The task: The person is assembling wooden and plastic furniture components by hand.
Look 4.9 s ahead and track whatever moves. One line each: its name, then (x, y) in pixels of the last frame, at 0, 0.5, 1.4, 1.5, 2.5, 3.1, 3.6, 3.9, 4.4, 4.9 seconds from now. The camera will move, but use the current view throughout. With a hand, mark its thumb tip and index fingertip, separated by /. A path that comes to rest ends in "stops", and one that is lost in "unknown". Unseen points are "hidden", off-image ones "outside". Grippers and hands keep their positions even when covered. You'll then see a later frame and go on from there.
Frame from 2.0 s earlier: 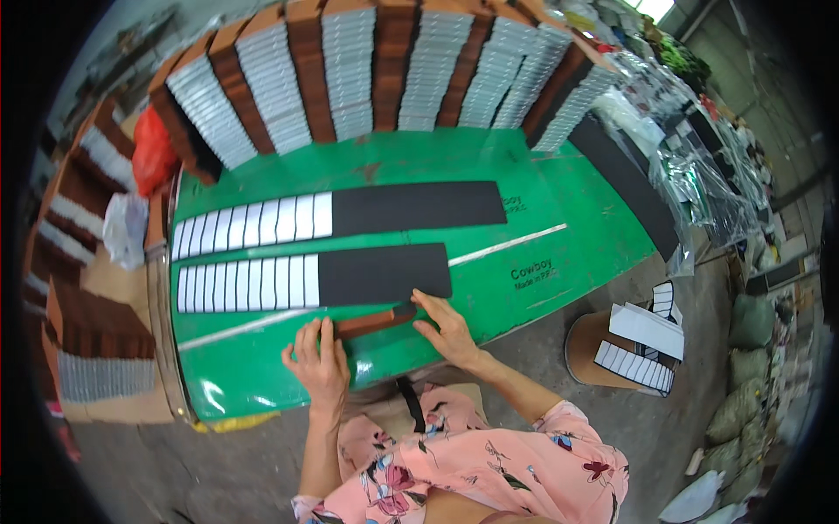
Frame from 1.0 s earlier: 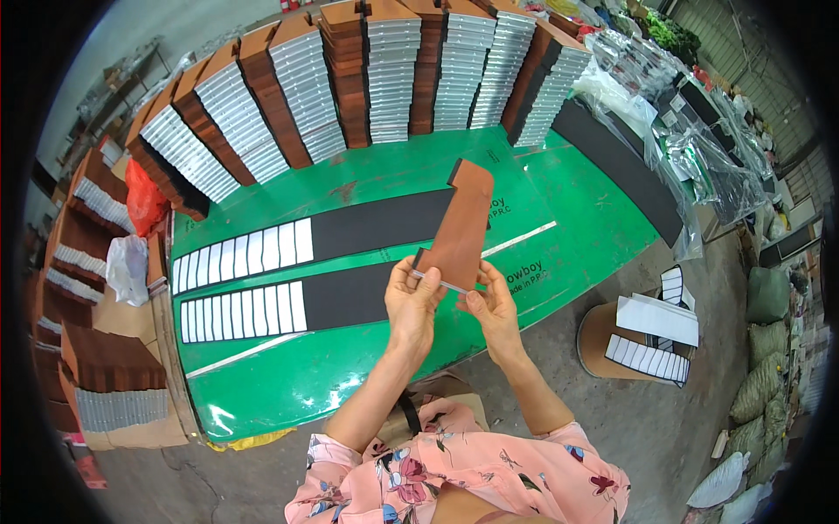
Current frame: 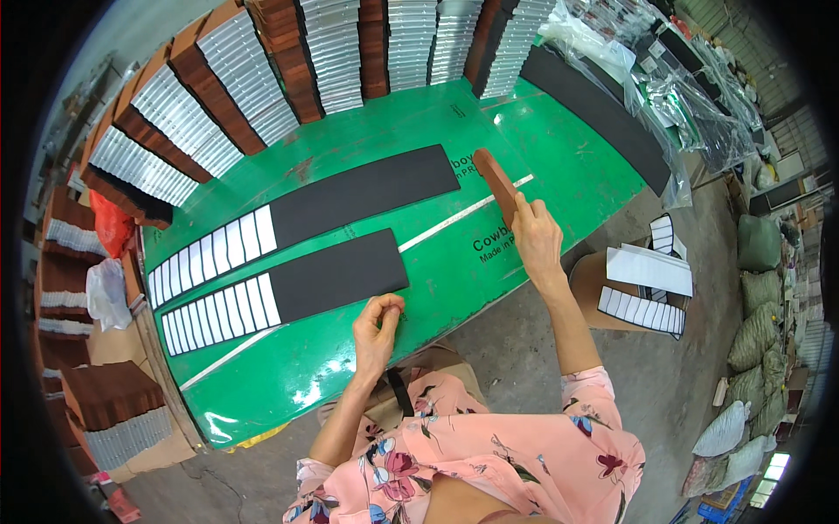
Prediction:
brown wooden bracket with metal end: (501, 187) (569, 47) outside outside hidden hidden hidden hidden hidden hidden
left hand: (394, 309)/(399, 304) (385, 330)/(391, 325) (385, 335)/(391, 325) (386, 336)/(392, 325) (374, 330)/(373, 323) (243, 399)/(239, 393) (255, 387)/(251, 382) (256, 384)/(251, 380) (244, 383)/(237, 378) (130, 432)/(119, 433)
right hand: (519, 215)/(521, 196) (608, 86)/(600, 79) outside outside (368, 278)/(358, 279) (306, 343)/(299, 344) (319, 361)/(315, 361) (324, 353)/(321, 353) (328, 332)/(324, 333) (324, 332)/(321, 333)

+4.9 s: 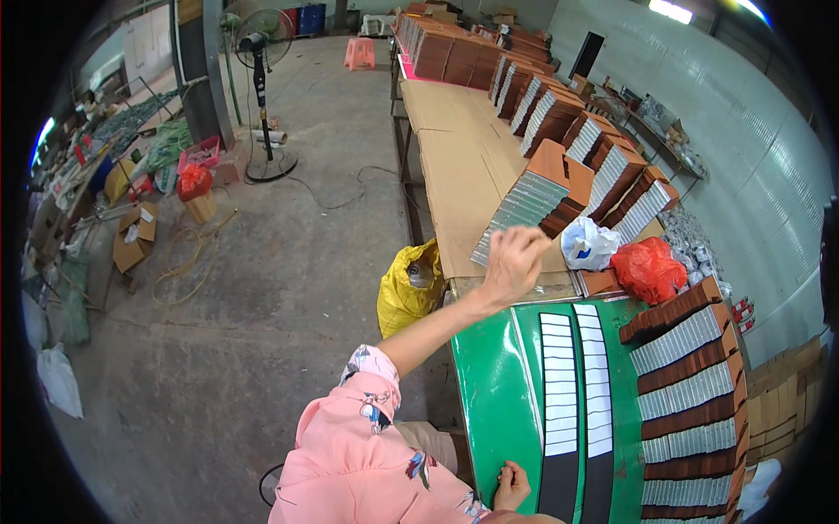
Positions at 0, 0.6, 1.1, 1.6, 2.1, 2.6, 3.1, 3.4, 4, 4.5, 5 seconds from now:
brown wooden bracket with metal end: (548, 161) (547, 157) (556, 179) (553, 449) (529, 489) stops
shorter black foam pad sheet with white backing: (560, 422) (560, 422) (560, 422) (560, 422) (560, 422) (562, 436) (575, 442) stops
left hand: (537, 259)/(547, 248) (568, 199)/(554, 173) (574, 205)/(571, 181) (534, 417)/(532, 427) (523, 462)/(515, 465) (524, 464)/(514, 469) (545, 449)/(547, 450) (538, 452)/(549, 453) stops
right hand: (509, 468)/(507, 464) (505, 467)/(503, 462) (501, 472)/(502, 467) (534, 489)/(552, 483) (554, 506)/(562, 500) (540, 501)/(565, 483) (540, 483)/(549, 459) (540, 481)/(549, 458) (541, 481)/(553, 461) (539, 481)/(551, 463) (537, 478)/(548, 467)

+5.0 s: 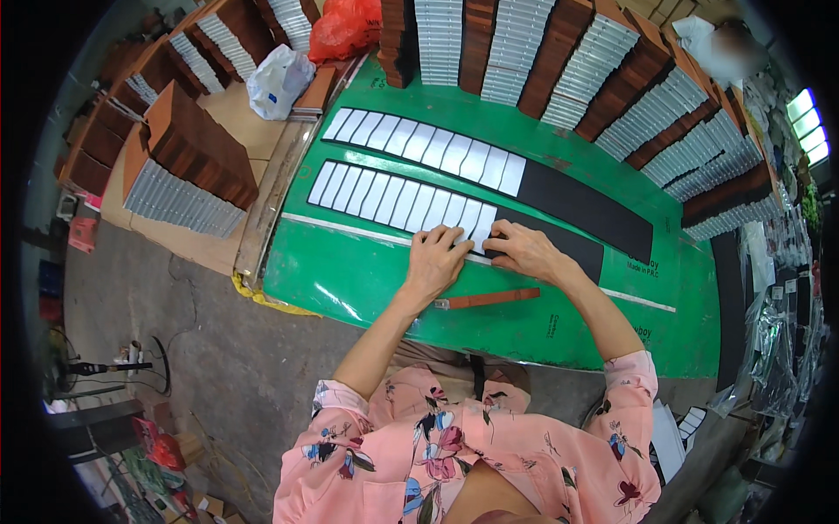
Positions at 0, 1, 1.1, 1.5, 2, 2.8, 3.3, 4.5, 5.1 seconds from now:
small black foam pad: hidden (495, 245) (496, 242) (490, 248) (490, 249) (437, 243) (447, 248) (492, 266) (464, 288)
small black foam pad: hidden (503, 241) (505, 237) (501, 244) (504, 244) (554, 254) hidden hidden (550, 251)
left hand: (460, 256)/(471, 244) (459, 251)/(469, 241) (460, 251)/(470, 240) (479, 250)/(480, 241) (484, 251)/(480, 244) (430, 247)/(432, 244) (435, 267)/(440, 251) (435, 284)/(438, 256) (450, 296)/(454, 278)
right hand: (494, 266)/(488, 249) (493, 257)/(497, 238) (497, 251)/(500, 235) (502, 252)/(498, 241) (503, 253)/(508, 229) (543, 260)/(551, 246) (552, 258)/(562, 234) (496, 276)/(499, 262) (476, 297)/(476, 281)

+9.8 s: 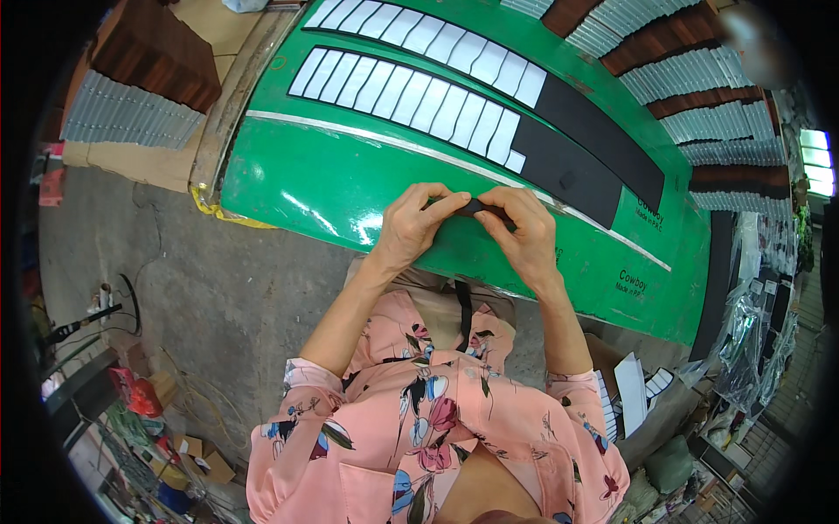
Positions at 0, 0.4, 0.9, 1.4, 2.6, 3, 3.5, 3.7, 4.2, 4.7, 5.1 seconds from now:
brown wooden bracket with metal end: hidden hidden hidden hidden hidden (337, 172) (411, 222) (417, 231) (413, 227) (437, 236) (463, 258)
small black foam pad: (569, 179) (569, 179) (569, 179) (569, 179) (569, 179) (569, 179) (569, 179) (557, 192) (521, 228) (479, 269) (523, 280)
right hand: (480, 218)/(487, 201) (479, 218)/(486, 203) (481, 226)/(475, 207) (544, 208)/(543, 197) (560, 194)/(574, 173) (560, 179)/(571, 165) (574, 188)/(575, 171) (575, 186)/(566, 170) (606, 185)/(607, 171) (472, 278)/(471, 263) (514, 286)/(514, 271)

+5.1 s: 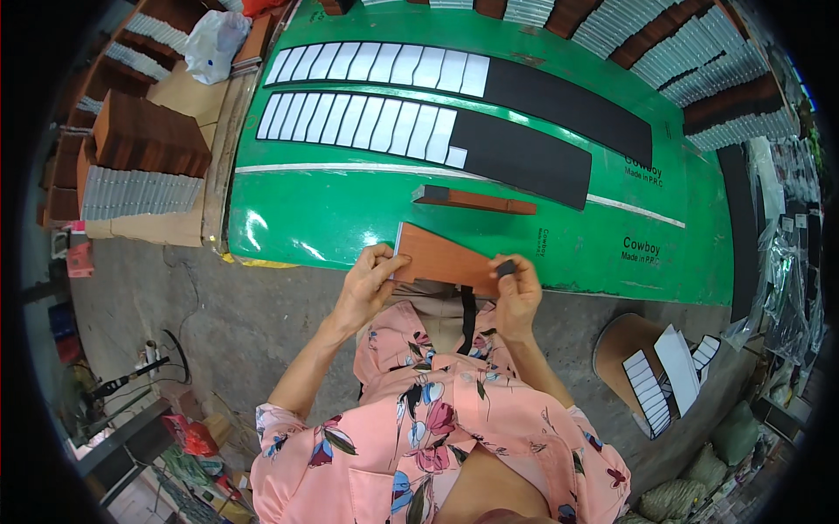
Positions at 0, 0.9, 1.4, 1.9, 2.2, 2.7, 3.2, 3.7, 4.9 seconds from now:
brown wooden bracket with metal end: (446, 259) (466, 226) (457, 225) (460, 226) (472, 221) (477, 226) (472, 225) (482, 221) (482, 221)
small black foam pad: (505, 269) (452, 223) (447, 223) (444, 224) (454, 221) (447, 223) stops
left hand: (396, 289)/(407, 259) (453, 235)/(446, 213) unknown
right hand: (496, 277)/(496, 261) (465, 235)/(460, 214) (464, 234)/(456, 214) (461, 234)/(454, 214) (479, 228)/(473, 205) (467, 233)/(461, 218) (473, 225)/(466, 208) (507, 112)/(502, 105) (507, 97)/(490, 91)

